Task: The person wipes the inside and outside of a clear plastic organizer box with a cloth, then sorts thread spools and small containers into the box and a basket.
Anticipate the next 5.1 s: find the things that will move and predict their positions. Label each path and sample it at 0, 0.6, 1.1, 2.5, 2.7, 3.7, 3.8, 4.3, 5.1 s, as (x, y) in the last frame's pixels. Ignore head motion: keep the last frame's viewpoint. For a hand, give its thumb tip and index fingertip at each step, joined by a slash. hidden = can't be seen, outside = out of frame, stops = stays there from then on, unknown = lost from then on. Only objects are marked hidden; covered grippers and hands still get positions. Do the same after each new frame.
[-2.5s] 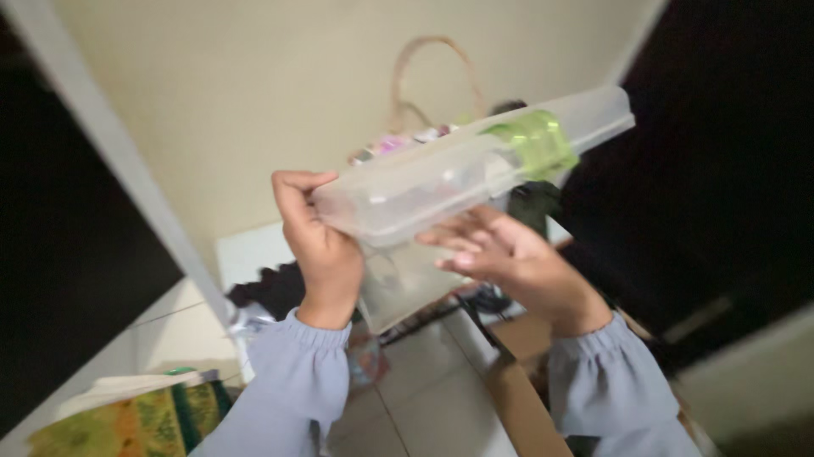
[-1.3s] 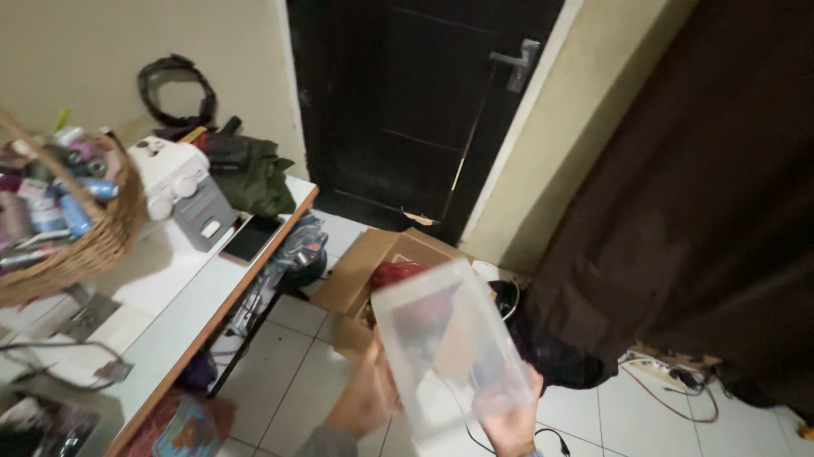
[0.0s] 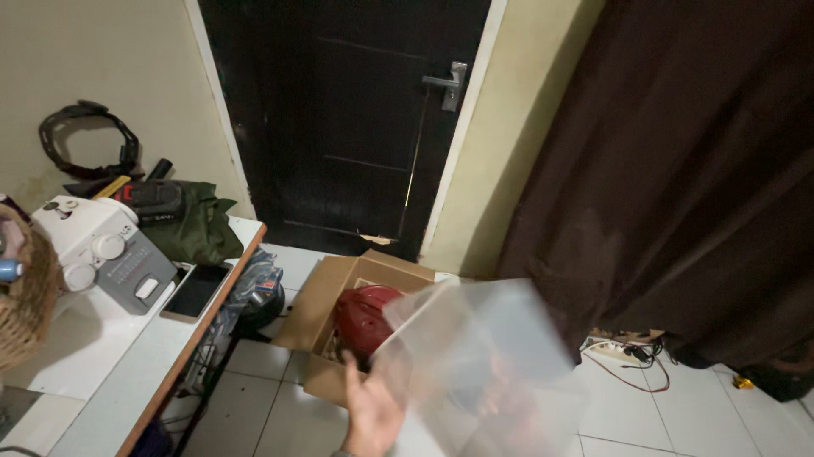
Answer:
clear plastic box with green latch: (481, 368) (466, 366) (426, 318) hidden hidden hidden hidden hidden hidden
left hand: (348, 358)/(393, 347) (334, 341)/(387, 330) (374, 364)/(354, 313) unknown
right hand: (515, 369)/(505, 369) (516, 355)/(505, 361) (440, 394)/(439, 386) unknown

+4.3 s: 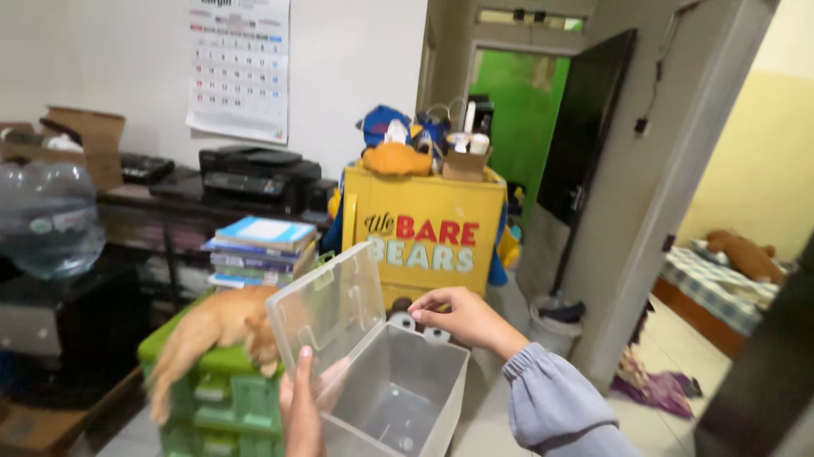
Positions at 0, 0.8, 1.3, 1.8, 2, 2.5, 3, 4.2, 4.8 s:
clear plastic box with green latch: (375, 362) (361, 288) (336, 300) (260, 345) (208, 411) outside outside hidden hidden
white wiping tissue: (396, 132) (396, 132) (383, 135) (329, 100) (152, 284) outside outside hidden hidden
left hand: (303, 351)/(313, 346) (314, 292)/(310, 296) (281, 315)/(275, 316) (186, 371)/(165, 380) (113, 449)/(81, 456) outside unknown
right hand: (416, 317)/(413, 314) (393, 157)/(403, 143) (381, 147)/(385, 146) (321, 98)/(311, 85) (170, 300)/(150, 282) outside outside unknown

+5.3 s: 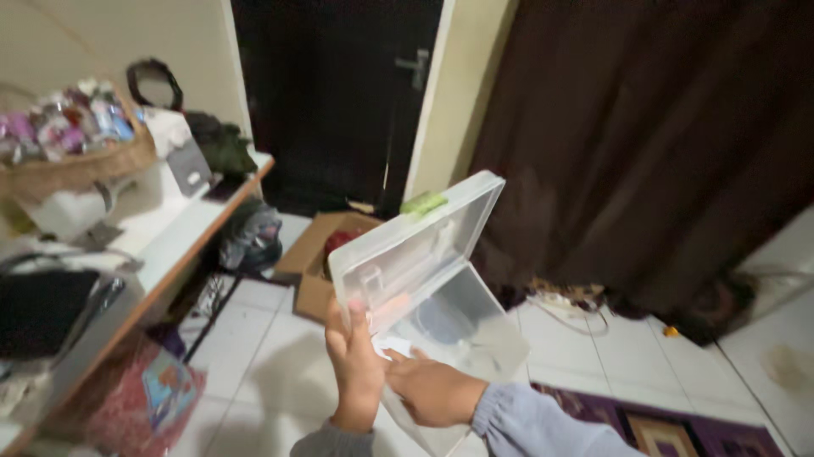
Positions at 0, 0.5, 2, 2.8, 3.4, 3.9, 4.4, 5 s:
clear plastic box with green latch: (430, 305) (407, 224) (382, 142) (376, 158) (362, 163) (348, 161) (372, 175) (369, 140)
white wiping tissue: (394, 347) hidden hidden hidden (377, 190) (382, 156) (356, 114) (395, 142)
left hand: (349, 303)/(354, 286) (338, 236)/(331, 219) (319, 142)/(319, 142) (319, 150)/(312, 150) (307, 160)/(311, 165) (296, 157)/(301, 164) (326, 165)/(328, 177) (368, 148)/(316, 122)
right hand: (399, 392)/(377, 349) (388, 312)/(386, 309) (350, 206)/(340, 218) (368, 256)/(365, 254) (382, 188)/(375, 187) (390, 154)/(387, 152) (360, 132)/(353, 119) (402, 140)/(395, 138)

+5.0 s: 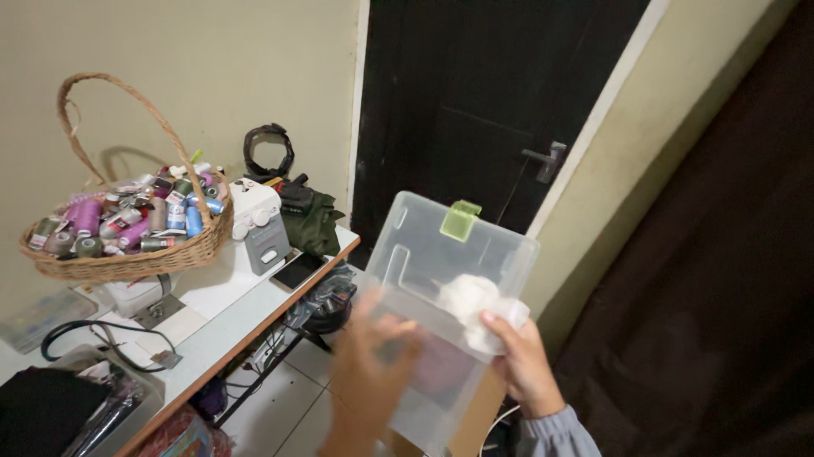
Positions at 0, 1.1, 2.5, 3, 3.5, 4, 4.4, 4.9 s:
clear plastic box with green latch: (439, 311) (441, 349) (427, 367) (406, 350) (416, 358) (422, 325) (418, 299) (416, 291)
white wiping tissue: (478, 308) (452, 311) (428, 258) (431, 282) (462, 249) (489, 268) (435, 319) (442, 305)
left hand: (431, 337)/(369, 286) (384, 326)/(400, 323) (461, 393)/(430, 346) (432, 364)/(400, 326) (435, 389)/(410, 351) (406, 346)/(389, 313) (412, 309)/(393, 289) (395, 303)/(375, 285)
right hand: (487, 314)/(480, 297) (464, 319)/(479, 265) (423, 316)/(410, 284) (428, 308)/(434, 262) (468, 249)/(470, 231) (488, 268)/(474, 256) (420, 347)/(452, 309) (420, 348)/(443, 310)

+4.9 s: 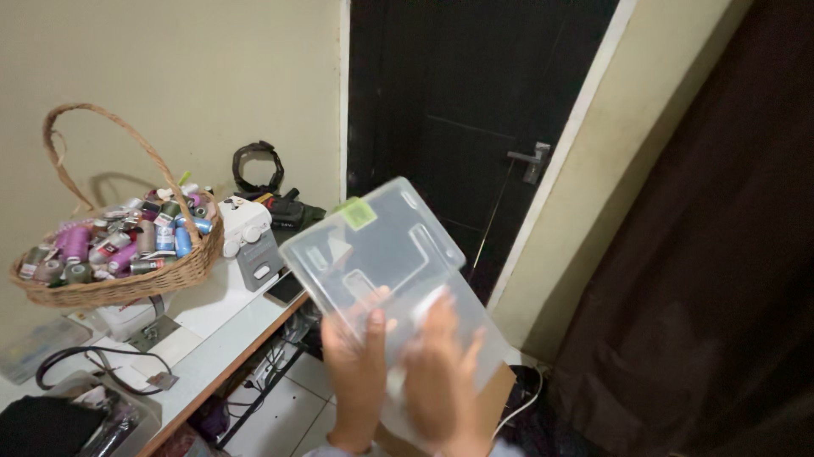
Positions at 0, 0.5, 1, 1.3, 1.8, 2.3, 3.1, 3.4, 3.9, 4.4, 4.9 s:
clear plastic box with green latch: (397, 298) (389, 299) (380, 299) (367, 303) (383, 326) (376, 302) (393, 317) (409, 325) (427, 292) (439, 333) (415, 364)
white wiping tissue: (425, 311) (419, 303) (383, 324) (454, 325) (508, 331) (466, 326) (450, 333) (436, 316) (503, 276) (480, 357) (528, 294)
left hand: (376, 311)/(357, 294) (361, 310)/(348, 297) (350, 300)/(341, 296) (326, 295)/(333, 287) (299, 302)/(323, 290) (336, 311)/(322, 290) (352, 287)/(356, 286) (378, 299)/(386, 293) (403, 294)/(416, 268) (374, 272)/(393, 274) (419, 315)/(419, 324)
right hand: (405, 355)/(426, 316) (402, 343)/(426, 310) (372, 370)/(385, 318) (461, 312)/(473, 279) (489, 307)/(493, 317) (478, 330)/(476, 307) (463, 320)/(485, 284) (450, 307)/(442, 278) (506, 266)/(501, 252) (518, 303)/(482, 321) (562, 285)/(558, 268)

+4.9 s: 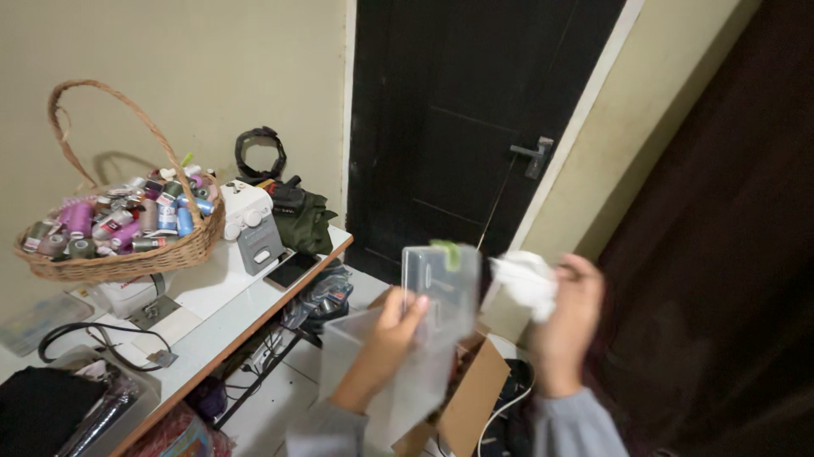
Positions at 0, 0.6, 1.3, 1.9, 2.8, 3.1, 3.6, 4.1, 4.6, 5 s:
clear plastic box with green latch: (413, 349) (399, 326) (428, 332) (420, 332) (435, 360) (419, 372) (427, 370) (441, 383) (428, 366) (426, 372)
white wiping tissue: (527, 282) (426, 303) (474, 282) (445, 297) (477, 325) (525, 316) (409, 335) (433, 290) (386, 340) (451, 341)
left hand: (418, 301)/(418, 310) (406, 294)/(417, 297) (378, 293)/(401, 289) (410, 300)/(424, 305) (366, 301)/(387, 314) (378, 303)/(389, 309) (376, 296)/(390, 304) (394, 311)/(410, 316) (372, 292)/(395, 302) (365, 297)/(390, 310)
right hand: (561, 274)/(558, 257) (429, 319)/(427, 298) (478, 305)/(473, 277) (440, 338)/(437, 311) (509, 319)/(489, 313) (545, 313)/(531, 301) (417, 361)/(409, 336) (446, 313)/(442, 294) (387, 375)/(372, 364) (466, 342)/(458, 318)

